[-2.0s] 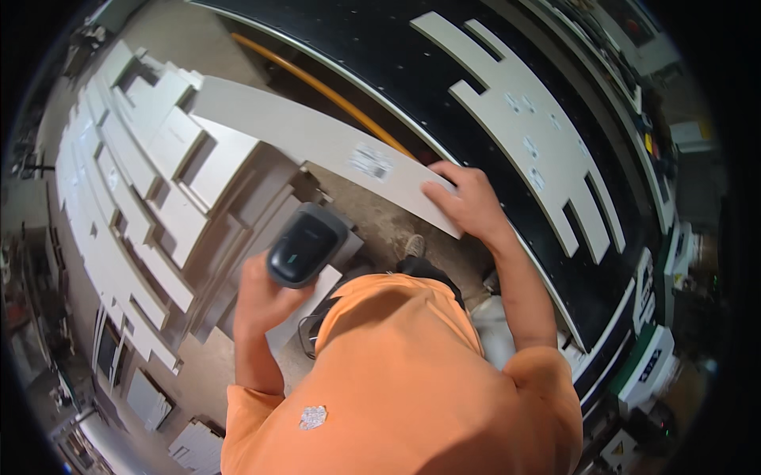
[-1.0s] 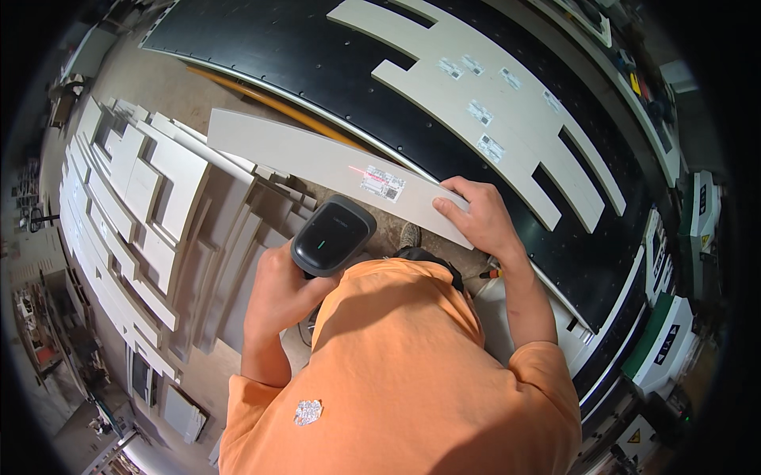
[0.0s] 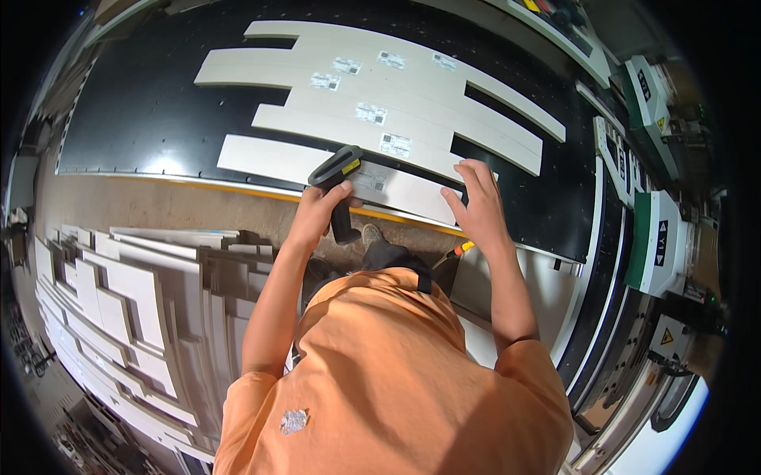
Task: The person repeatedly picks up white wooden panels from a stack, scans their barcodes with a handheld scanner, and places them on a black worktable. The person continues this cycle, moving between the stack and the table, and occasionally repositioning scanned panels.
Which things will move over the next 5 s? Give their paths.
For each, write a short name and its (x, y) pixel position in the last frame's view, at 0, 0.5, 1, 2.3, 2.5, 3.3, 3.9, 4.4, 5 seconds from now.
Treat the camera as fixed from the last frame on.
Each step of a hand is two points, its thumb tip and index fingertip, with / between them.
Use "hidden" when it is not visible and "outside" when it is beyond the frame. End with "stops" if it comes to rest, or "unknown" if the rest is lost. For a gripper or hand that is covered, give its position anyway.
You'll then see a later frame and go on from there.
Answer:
black handheld barcode scanner: (337, 178) (328, 179) (358, 151) (367, 145) (363, 137) (316, 144) (304, 144) (303, 139) (320, 133)
short wide white panel: (339, 173) (359, 170) stops
long white strip with drilled holes: hidden (522, 46) (522, 46) (430, 16) (439, 56) (400, 154) (392, 159) (394, 159) (380, 144)
medium white panel strip: (428, 57) (428, 57) (428, 57) (428, 57) (428, 57) (433, 55) (508, 42) (529, 49) (527, 47)
left hand: (347, 181)/(351, 192) (338, 183)/(336, 184) (374, 156)/(361, 156) (381, 151)/(378, 155) (380, 145)/(375, 143) (331, 149)/(323, 143) (315, 145)/(315, 146) (315, 141)/(315, 145) (338, 138)/(332, 135)
right hand: (449, 193)/(460, 172) (492, 127)/(501, 111) (505, 85)/(511, 77) (442, 27)/(447, 12) (459, 74)/(458, 57) (420, 65)/(425, 38) (505, 52)/(521, 54) (515, 48)/(530, 52) (532, 64)/(536, 65)

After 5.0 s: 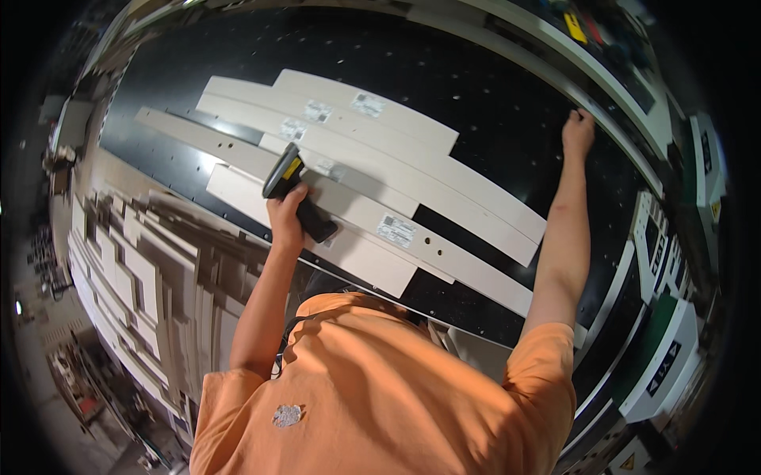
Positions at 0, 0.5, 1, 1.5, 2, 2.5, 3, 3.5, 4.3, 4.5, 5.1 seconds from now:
black handheld barcode scanner: (287, 182) (211, 272) (207, 435) outside outside outside outside outside outside outside outside
long white strip with drilled holes: (339, 202) (281, 274) (243, 404) (276, 470) outside outside outside outside outside stops
left hand: (301, 190)/(302, 182) (222, 276)/(217, 258) (213, 437)/(205, 424) outside outside outside outside outside outside outside outside
right hand: (574, 109)/(580, 110) (570, 108)/(574, 104) (283, 406)/(262, 380) (303, 428)/(285, 421) (266, 421)/(257, 419) outside outside outside outside outside outside

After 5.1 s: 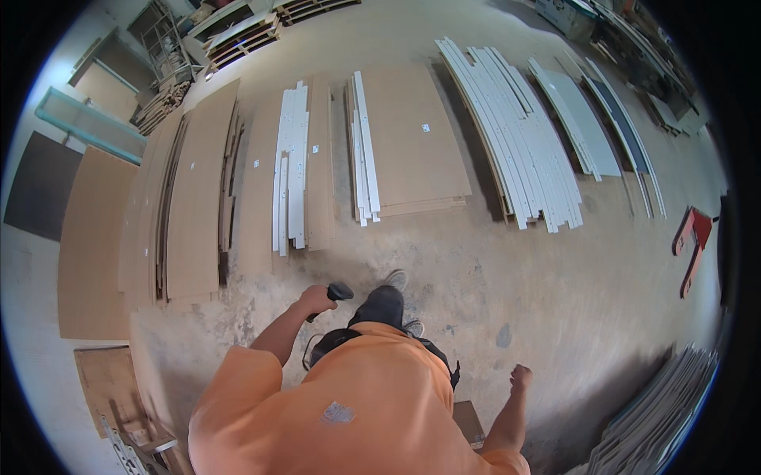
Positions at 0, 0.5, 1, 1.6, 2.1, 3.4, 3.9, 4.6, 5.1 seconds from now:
black handheld barcode scanner: (338, 293) (447, 245) (623, 377) (626, 441) hidden hidden hidden hidden hidden
left hand: (334, 309)/(326, 302) (448, 256)/(439, 246) (617, 381)/(617, 371) (622, 442)/(623, 435) unknown
right hand: (517, 365)/(515, 368) (461, 413)/(457, 412) (483, 420)/(479, 417) (562, 473)/(560, 472) outside outside unknown

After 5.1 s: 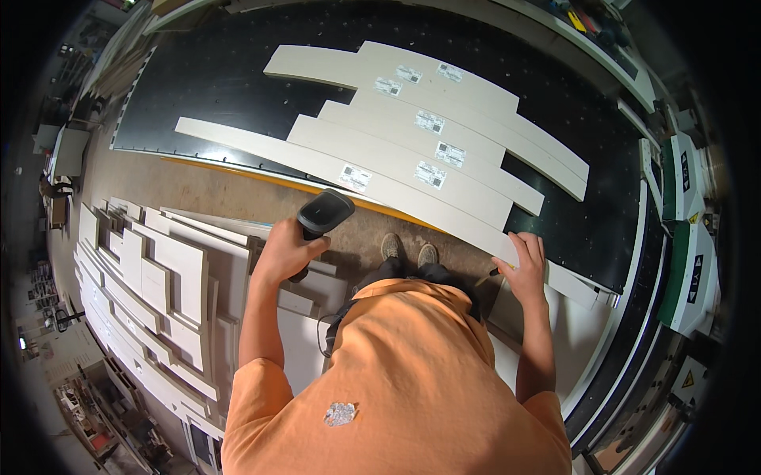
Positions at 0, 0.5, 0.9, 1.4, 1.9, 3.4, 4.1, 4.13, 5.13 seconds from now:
black handheld barcode scanner: (323, 214) (323, 211) (322, 211) (378, 176) (366, 188) (315, 356) (288, 332) (291, 329) (296, 438)
long white panel strip: (392, 194) (391, 195) (392, 193) (391, 184) (390, 171) (394, 161) stops
long white panel strip: hidden hidden hidden hidden hidden (155, 265) (273, 193) (275, 192) (269, 384)
left hand: (322, 242)/(310, 240) (326, 238)/(310, 238) (325, 239)/(309, 238) (389, 191)/(389, 192) (382, 202)/(383, 204) (327, 374)/(323, 360) (305, 358)/(294, 349) (308, 356)/(297, 347) (311, 438)/(307, 434)
right hand: (499, 260)/(512, 235) (499, 261)/(512, 235) (499, 260)/(511, 234) (500, 247)/(517, 222) (481, 216)/(487, 190) (165, 345)/(167, 332) (416, 276)/(419, 247) (419, 276)/(423, 248) (385, 382)/(370, 368)

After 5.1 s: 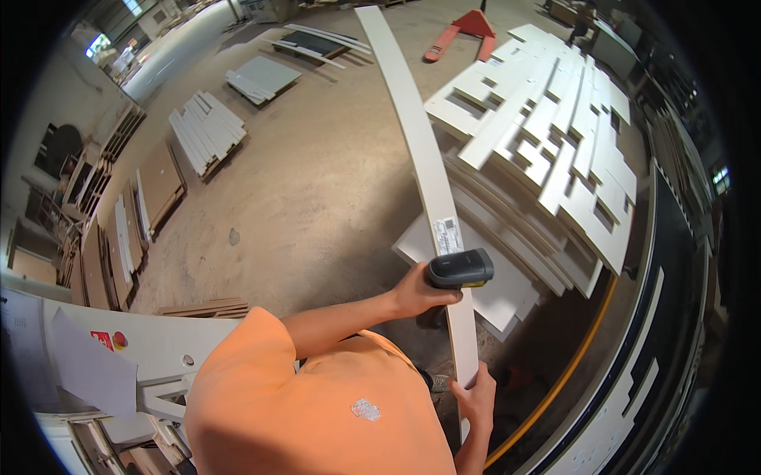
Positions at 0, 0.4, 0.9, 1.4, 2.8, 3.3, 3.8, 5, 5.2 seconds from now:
black handheld barcode scanner: (458, 271) (294, 172) (249, 182) (239, 211) (230, 113) (236, 120) (320, 95) (463, 125) (489, 119)
long white panel strip: (439, 208) (315, 191) (314, 137) (330, 113) (250, 86) stops
left hand: (456, 297)/(456, 288) (304, 175)/(310, 184) (254, 186)/(252, 195) (243, 207)/(240, 218) (234, 110)/(230, 116) (236, 120)/(233, 124) (316, 99)/(313, 100) (449, 125)/(457, 132) (480, 125)/(484, 128)
right hand: (452, 383)/(471, 371) (395, 304)/(410, 292) (335, 146)/(345, 140) (335, 104)/(345, 101) (290, 83)/(294, 84) (320, 118)/(324, 123) (294, 208)/(293, 213) (475, 170)/(503, 178) (458, 187)/(489, 191)

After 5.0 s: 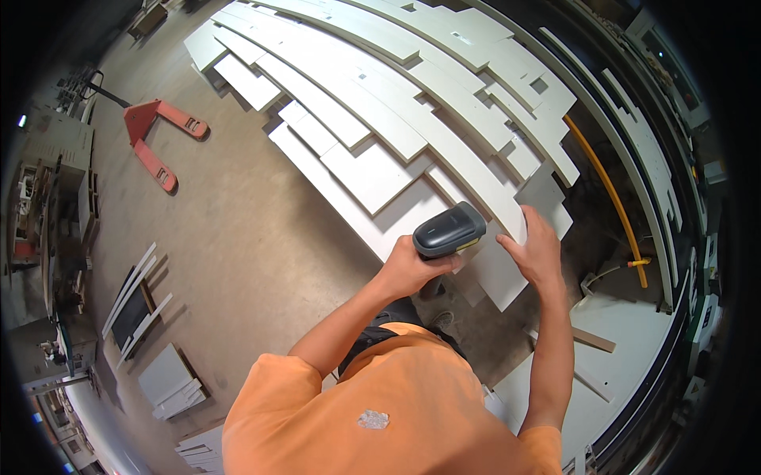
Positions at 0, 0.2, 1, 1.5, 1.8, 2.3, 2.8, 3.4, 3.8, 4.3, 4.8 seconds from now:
black handheld barcode scanner: (448, 233) (453, 193) (461, 354) (283, 452) outside outside outside outside outside outside (395, 431)
long white panel strip: (386, 93) (435, 118) (432, 357) (262, 474) outside outside outside outside outside hidden hidden
left hand: (457, 259)/(455, 246) (469, 215)/(462, 205) (480, 372)/(474, 351) (289, 452)/(294, 447) outside/(319, 473) outside outside outside outside outside (407, 437)/(405, 433)
right hand: (504, 238)/(522, 209) (530, 271)/(551, 243) (547, 351)/(560, 338) (393, 431)/(388, 418) (329, 448)/(324, 434) (275, 456)/(269, 445) (265, 458)/(259, 448) (269, 466)/(261, 460) (292, 471)/(293, 469) (384, 377)/(387, 372) (466, 388)/(467, 381)

